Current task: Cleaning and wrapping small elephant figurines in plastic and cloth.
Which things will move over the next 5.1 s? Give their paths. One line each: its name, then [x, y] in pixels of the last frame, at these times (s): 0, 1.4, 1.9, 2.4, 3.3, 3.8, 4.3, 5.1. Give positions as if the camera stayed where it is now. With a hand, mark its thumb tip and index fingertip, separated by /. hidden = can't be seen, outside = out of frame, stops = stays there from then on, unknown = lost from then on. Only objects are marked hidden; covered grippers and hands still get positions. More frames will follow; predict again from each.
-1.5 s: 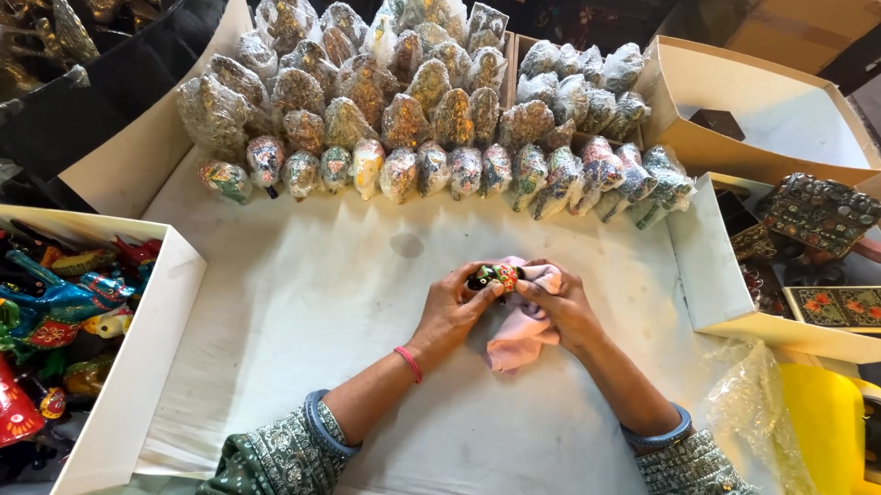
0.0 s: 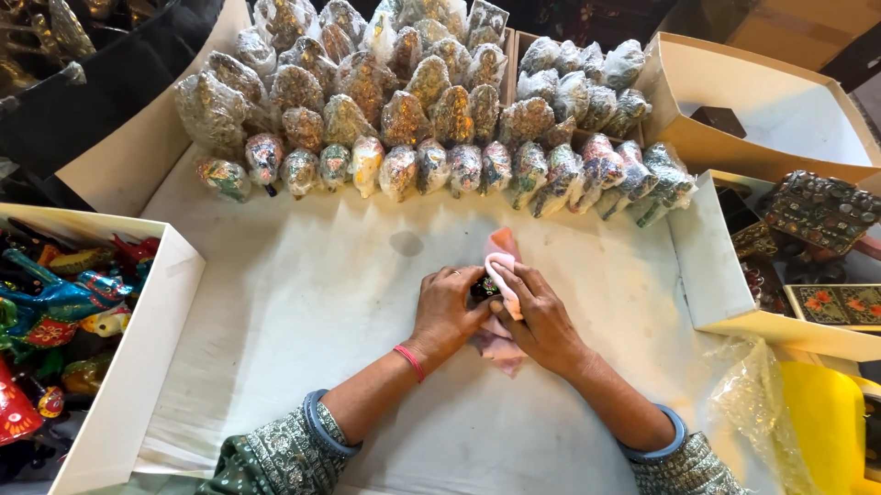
small black painted elephant figurine: [487, 286] [496, 281] [484, 266] [485, 269] [479, 276] [476, 276] [468, 254] [478, 273]
pink cloth: [502, 300] [512, 322] [529, 313] [517, 295] [503, 261] [495, 270] [496, 273] [494, 259]
left hand: [495, 301]/[489, 274] [493, 297]/[489, 268] [490, 281]/[478, 254] [488, 287]/[476, 259] [485, 292]/[479, 270] [486, 290]/[479, 265] [469, 270]/[458, 241] [484, 290]/[478, 244]
right hand: [495, 305]/[493, 261] [497, 302]/[528, 308] [544, 277]/[542, 284] [515, 328]/[510, 266] [503, 243]/[503, 244] [491, 268]/[490, 244] [495, 259]/[499, 259] [486, 271]/[494, 234]

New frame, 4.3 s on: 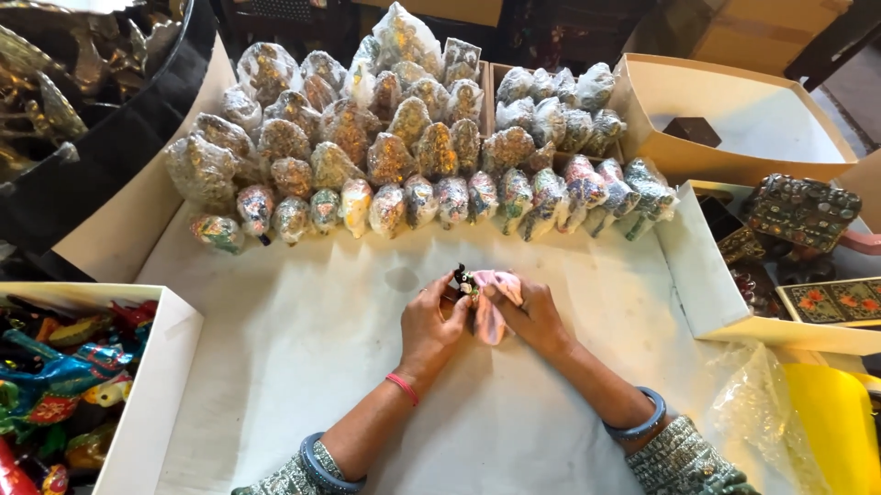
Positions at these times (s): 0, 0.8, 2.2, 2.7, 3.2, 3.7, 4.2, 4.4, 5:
small black painted elephant figurine: [465, 285] [476, 303] [463, 308] [486, 295] [476, 300] [475, 301] [477, 302] [479, 295] [477, 282]
pink cloth: [494, 301] [491, 288] [488, 317] [515, 285] [495, 298] [497, 297] [505, 286] [509, 293] [498, 307]
left hand: [468, 300]/[454, 273] [484, 319]/[474, 275] [459, 284]/[470, 293] [486, 299]/[491, 276] [459, 281]/[484, 305] [493, 321]/[485, 307] [494, 317]/[482, 288] [492, 312]/[483, 290] [466, 282]/[478, 292]
right hand: [492, 288]/[496, 287] [483, 301]/[489, 264] [488, 321]/[490, 295] [513, 276]/[515, 267] [490, 305]/[491, 274] [497, 309]/[493, 278] [502, 290]/[507, 266] [495, 285]/[498, 273] [490, 305]/[495, 283]

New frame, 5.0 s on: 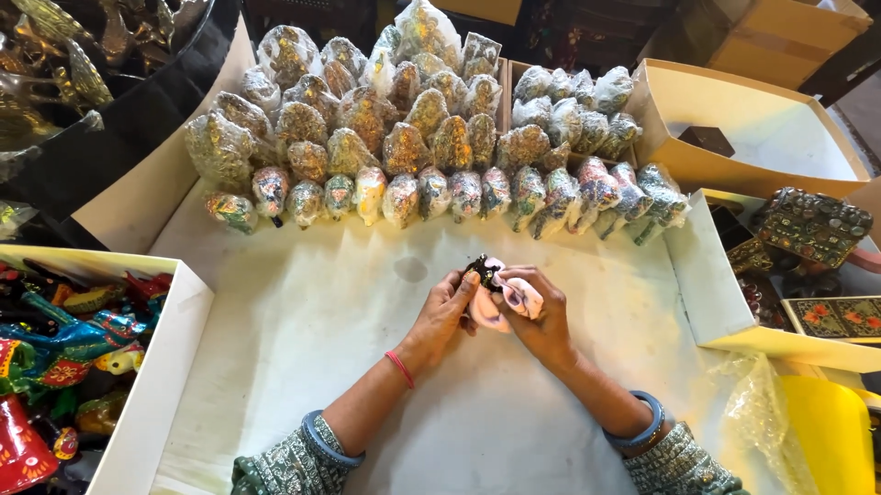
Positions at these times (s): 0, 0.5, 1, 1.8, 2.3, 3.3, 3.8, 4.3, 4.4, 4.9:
small black painted elephant figurine: [483, 275] [470, 277] [478, 300] [479, 302] [482, 296] [461, 294] [465, 287] [460, 278] [461, 281] [470, 284]
pink cloth: [504, 301] [506, 305] [501, 304] [497, 302] [502, 307] [482, 290] [485, 293] [490, 301] [487, 301] [493, 306]
left hand: [472, 274]/[483, 286] [462, 271]/[470, 264] [470, 275]/[484, 293] [467, 279]/[479, 273] [477, 285]/[483, 272] [469, 296]/[466, 280] [474, 294]/[469, 271] [463, 280]/[462, 268] [461, 279]/[462, 275] [477, 294]/[470, 266]
right hand: [495, 298]/[502, 276] [503, 298]/[513, 285] [495, 294]/[501, 279] [494, 300]/[498, 281] [497, 302]/[500, 279] [491, 308]/[480, 285] [485, 305]/[482, 272] [500, 301]/[501, 270] [482, 311]/[481, 280] [489, 307]/[495, 284]

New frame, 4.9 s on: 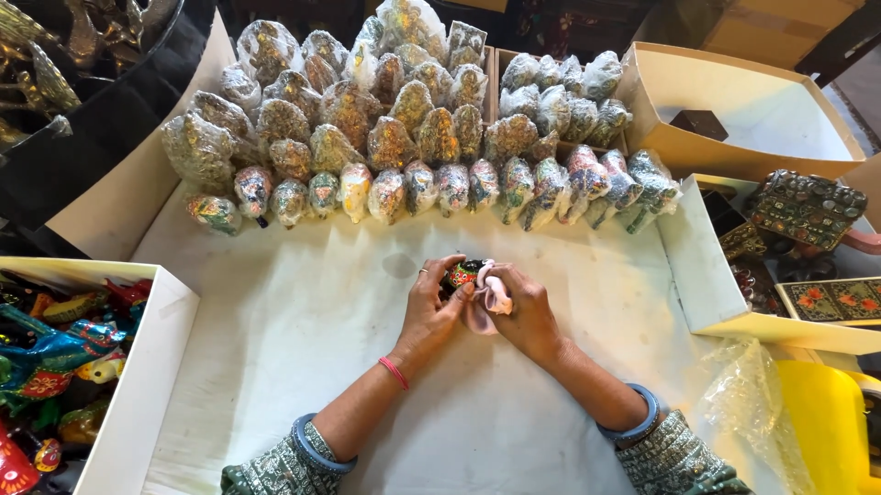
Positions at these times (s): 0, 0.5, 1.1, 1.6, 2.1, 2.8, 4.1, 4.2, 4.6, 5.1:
small black painted elephant figurine: [464, 275] [468, 274] [469, 279] [459, 280] [452, 274] [507, 302] [499, 309] [498, 314] stops
pink cloth: [487, 297] [498, 292] [497, 301] [481, 302] [487, 301] [603, 303] [610, 292] stops
clear bubble wrap sheet: [743, 401] [743, 401] [743, 401] [743, 401] [743, 401] [743, 401] [634, 318] [605, 315] [572, 297] [553, 327]
left hand: [471, 285]/[463, 257] [476, 289]/[467, 256] [467, 277]/[469, 275] [460, 277]/[462, 271] [465, 278]/[446, 258] [509, 314]/[500, 289] [508, 322]/[497, 297] [509, 325]/[497, 297] [513, 329]/[496, 294] [542, 365]/[529, 288]
right hand: [483, 298]/[489, 274] [486, 284]/[489, 280] [487, 287]/[493, 284] [477, 303]/[479, 272] [489, 295]/[494, 279] [592, 331]/[614, 282] [668, 283]/[663, 296] [628, 269]/[625, 282] [588, 281]/[581, 273] [585, 310]/[585, 288]

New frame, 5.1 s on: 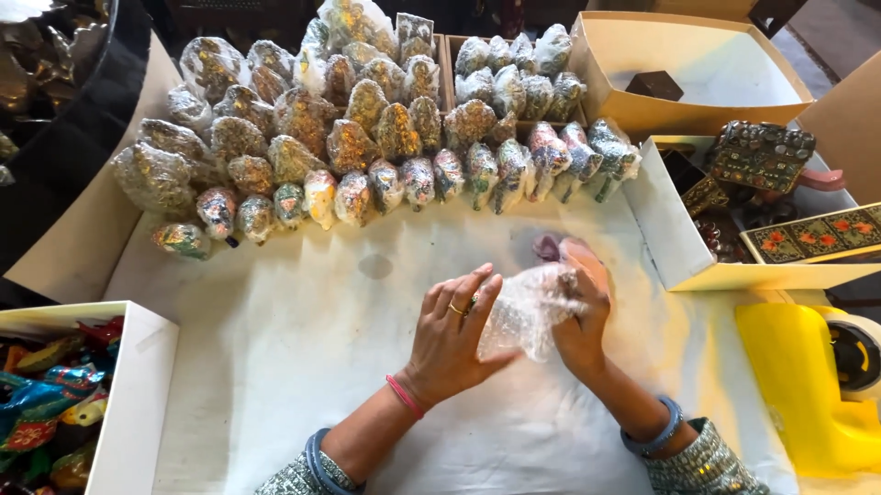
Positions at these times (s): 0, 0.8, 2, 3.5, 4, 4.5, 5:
small black painted elephant figurine: [474, 308] [482, 313] [482, 313] [459, 308] [453, 306] stops
clear bubble wrap sheet: [526, 311] [506, 287] [477, 311] [462, 319] [454, 316] stops
left hand: [519, 350]/[496, 277] [452, 284]/[445, 312] [420, 331]/[419, 331] [449, 310]/[449, 303] [434, 322]/[416, 298] [428, 326]/[409, 328] [466, 373]/[462, 346]
right hand: [558, 288]/[555, 266] [542, 281]/[549, 298] [531, 285]/[536, 270] [476, 322]/[475, 283] [491, 303]/[497, 278] [474, 340]/[464, 316] [475, 342]/[463, 320]

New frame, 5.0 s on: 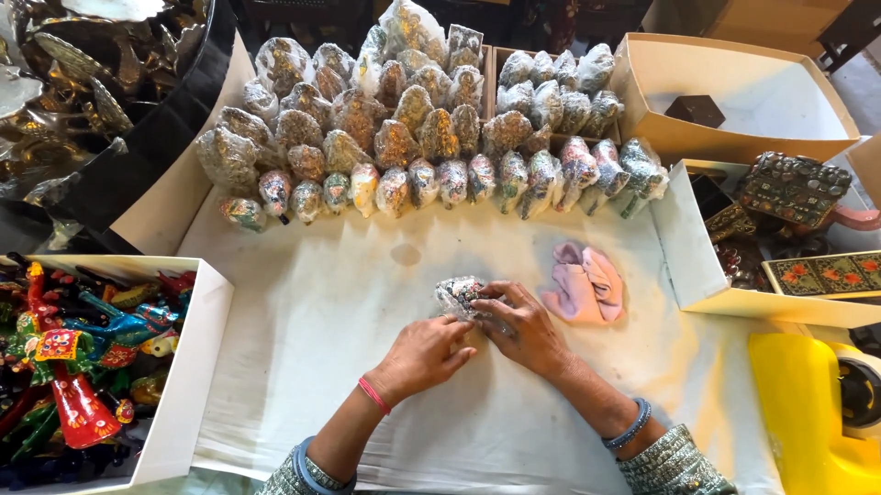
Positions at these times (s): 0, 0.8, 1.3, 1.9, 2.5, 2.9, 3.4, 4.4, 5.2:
small black painted elephant figurine: [463, 294] [464, 294] [456, 294] [467, 302] [467, 301] [464, 308] [460, 314] [460, 322] [468, 321]
clear bubble wrap sheet: [463, 300] [465, 303] [454, 304] [465, 285] [465, 281] [459, 289] [455, 305] [472, 319] [479, 319]
left hand: [473, 352]/[472, 328] [427, 307]/[440, 281] [436, 299]/[441, 282] [430, 298]/[447, 278] [436, 295]/[440, 282] [451, 307]/[440, 285] [456, 313]/[470, 294] [457, 320]/[467, 285] [463, 319]/[472, 298]
right hand: [484, 326]/[475, 304] [496, 313]/[491, 292] [473, 318]/[464, 276] [488, 296]/[484, 292] [487, 297]/[487, 292] [477, 309]/[481, 295] [476, 315]/[474, 300] [481, 327]/[476, 312] [476, 325]/[480, 313]

